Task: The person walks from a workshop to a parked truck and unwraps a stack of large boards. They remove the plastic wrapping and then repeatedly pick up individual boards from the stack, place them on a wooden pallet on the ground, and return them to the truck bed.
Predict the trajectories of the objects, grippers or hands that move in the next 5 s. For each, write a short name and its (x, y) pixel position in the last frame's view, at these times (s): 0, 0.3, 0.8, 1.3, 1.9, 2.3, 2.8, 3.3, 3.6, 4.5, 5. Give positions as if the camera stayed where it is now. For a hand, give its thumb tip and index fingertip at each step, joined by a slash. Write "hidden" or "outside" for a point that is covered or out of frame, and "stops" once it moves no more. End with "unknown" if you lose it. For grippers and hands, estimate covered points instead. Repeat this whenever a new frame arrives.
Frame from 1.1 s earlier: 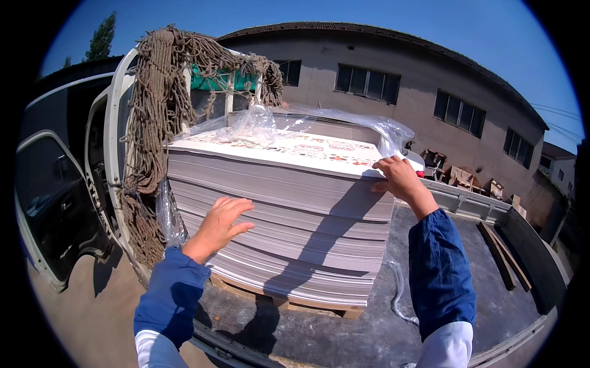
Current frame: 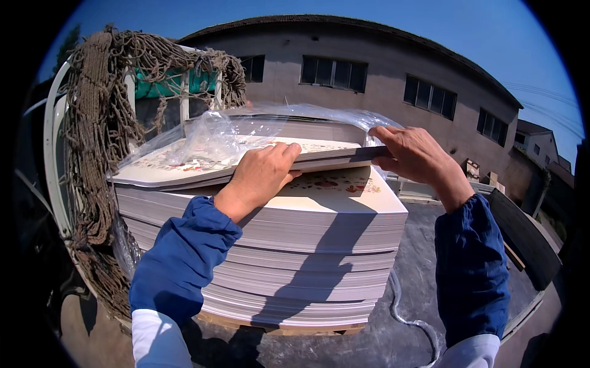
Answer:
bundle of printed white boards with paw patterns: (254, 155) (212, 161) (225, 172) (243, 211) (238, 193) (235, 187) (252, 207) (318, 362) outside hidden hidden
left hand: (296, 176)/(296, 152) (301, 176)/(304, 157) (285, 195)/(286, 189) (370, 234)/(383, 213) (126, 184)/(117, 193) (132, 184)/(127, 195) (122, 208)/(127, 228) (96, 362)/(115, 367) unknown
right hand: (375, 162)/(374, 141) (368, 178)/(368, 160) (382, 199)/(388, 191) (450, 229)/(450, 217) (457, 198)/(456, 208) (448, 200)/(443, 224) (440, 202)/(435, 219) (456, 186)/(447, 194) (425, 274)/(411, 253) unknown

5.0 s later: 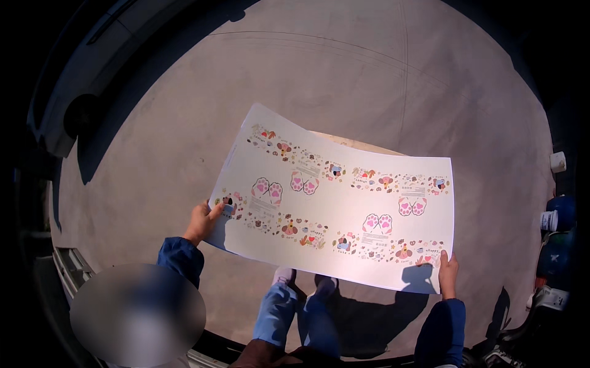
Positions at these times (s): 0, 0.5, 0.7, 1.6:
left hand: (224, 203)/(222, 205) (222, 215)/(218, 217) (219, 219)/(214, 222) (193, 341)/(191, 340)
right hand: (445, 250)/(445, 251) (431, 259)/(430, 266) (426, 260)/(428, 267) outside

